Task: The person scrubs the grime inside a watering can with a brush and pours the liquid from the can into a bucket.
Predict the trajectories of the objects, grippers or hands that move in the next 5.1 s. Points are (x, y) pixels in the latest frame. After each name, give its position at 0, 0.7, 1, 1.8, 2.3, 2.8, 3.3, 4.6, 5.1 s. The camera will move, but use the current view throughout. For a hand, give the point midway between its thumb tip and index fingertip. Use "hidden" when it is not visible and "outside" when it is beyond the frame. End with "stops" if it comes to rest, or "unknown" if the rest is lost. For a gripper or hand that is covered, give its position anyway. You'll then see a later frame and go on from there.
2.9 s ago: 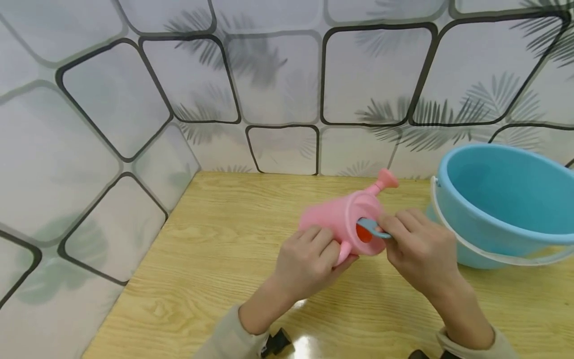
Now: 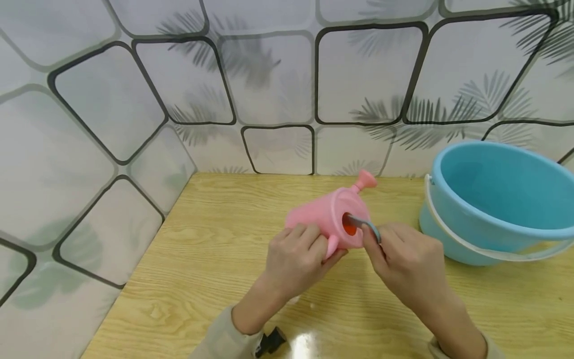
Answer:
right hand: (369, 242) (368, 240) (369, 239) (373, 245) (380, 245) (370, 246) (370, 244) (362, 223) (367, 228)

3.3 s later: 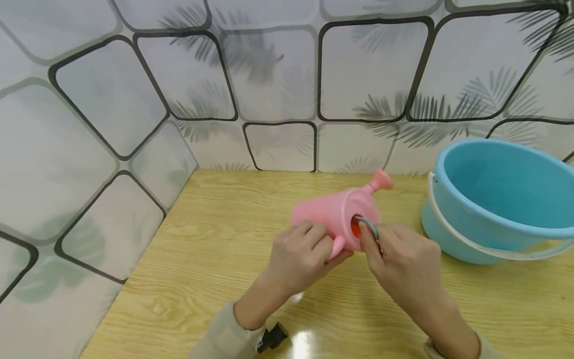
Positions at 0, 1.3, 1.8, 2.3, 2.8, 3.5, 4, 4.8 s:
pink watering can: (335, 212) (323, 205) (327, 207) (330, 209) (331, 210) (330, 211) (333, 211) (339, 219)
blue scrubbing brush: (361, 219) (351, 214) (353, 224) (355, 223) (355, 234) (355, 229) (357, 229) (363, 235)
right hand: (372, 241) (365, 220) (369, 225) (370, 223) (360, 236) (373, 229) (370, 235) (381, 240)

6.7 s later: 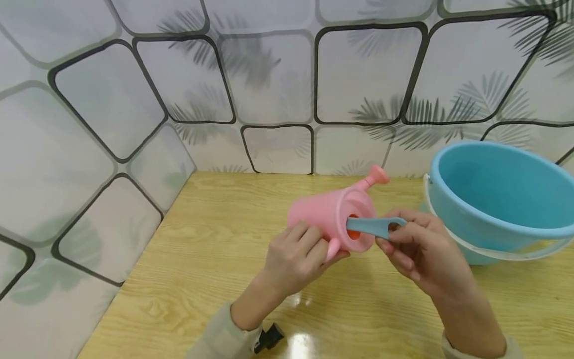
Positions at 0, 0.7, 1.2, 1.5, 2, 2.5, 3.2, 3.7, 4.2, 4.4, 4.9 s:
pink watering can: (331, 213) (328, 211) (329, 212) (330, 213) (321, 206) (326, 210) (337, 222) (323, 216) (330, 217) (330, 215) (347, 237)
blue scrubbing brush: (356, 224) (353, 220) (357, 237) (357, 226) (352, 240) (350, 226) (357, 257) (343, 242) (351, 239) (353, 227) (368, 271)
left hand: (335, 251) (333, 249) (331, 250) (331, 248) (317, 243) (327, 245) (327, 252) (319, 244) (325, 250) (330, 250) (335, 264)
right hand: (383, 236) (375, 232) (382, 243) (370, 235) (382, 252) (375, 239) (370, 260) (355, 247) (369, 251) (374, 242) (381, 278)

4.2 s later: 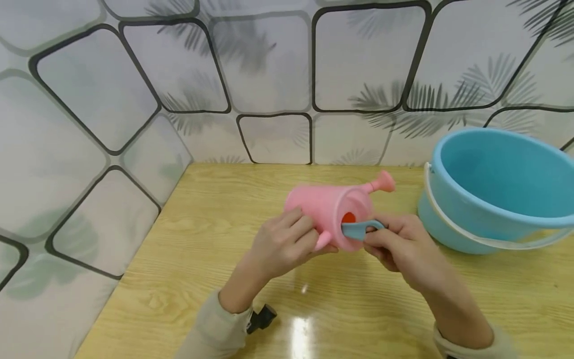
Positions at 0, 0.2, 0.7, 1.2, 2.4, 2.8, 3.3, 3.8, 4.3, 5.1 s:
pink watering can: (328, 208) (328, 207) (347, 228) (336, 222) (321, 203) (331, 211) (327, 209) (327, 207) (333, 206) (336, 207)
blue scrubbing brush: (350, 230) (353, 218) (367, 262) (354, 245) (344, 226) (353, 243) (369, 225) (350, 237) (353, 236) (355, 240)
left hand: (324, 242) (329, 241) (334, 256) (330, 250) (318, 236) (323, 241) (325, 238) (322, 235) (325, 235) (326, 237)
right hand: (368, 242) (374, 234) (380, 269) (377, 251) (368, 246) (368, 249) (364, 232) (363, 244) (372, 250) (372, 258)

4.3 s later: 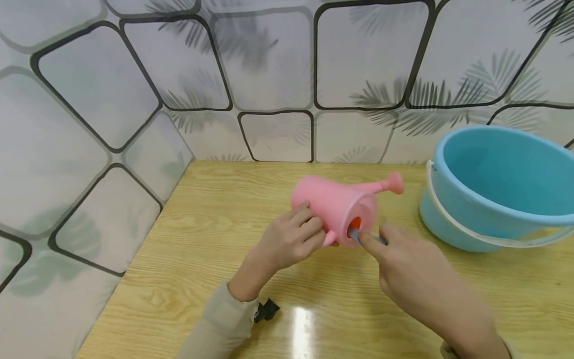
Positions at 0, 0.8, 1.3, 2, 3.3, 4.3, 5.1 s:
pink watering can: (335, 204) (337, 205) (343, 209) (341, 210) (340, 211) (326, 200) (317, 192)
blue scrubbing brush: (354, 234) (356, 238) (375, 251) (377, 250) (359, 243) (348, 221) (358, 204)
left hand: (326, 233) (328, 235) (330, 241) (330, 239) (331, 241) (319, 233) (313, 228)
right hand: (373, 248) (373, 256) (371, 262) (371, 259) (375, 264) (372, 237) (391, 212)

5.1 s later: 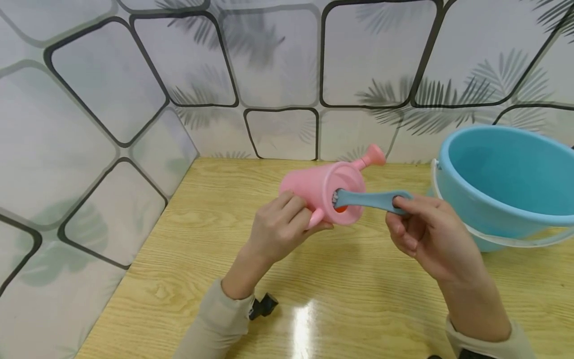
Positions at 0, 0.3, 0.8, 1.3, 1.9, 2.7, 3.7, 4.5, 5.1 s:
pink watering can: (322, 187) (323, 188) (323, 188) (322, 188) (328, 196) (332, 198) (332, 194) (341, 209) (329, 194)
blue scrubbing brush: (363, 199) (363, 201) (362, 202) (350, 209) (351, 218) (359, 207) (357, 205) (367, 233) (351, 211)
left hand: (318, 224) (319, 224) (320, 225) (320, 224) (324, 227) (334, 231) (338, 231) (336, 236) (324, 224)
right hand: (395, 208) (396, 211) (395, 213) (375, 219) (352, 221) (375, 217) (386, 222) (370, 240) (358, 215)

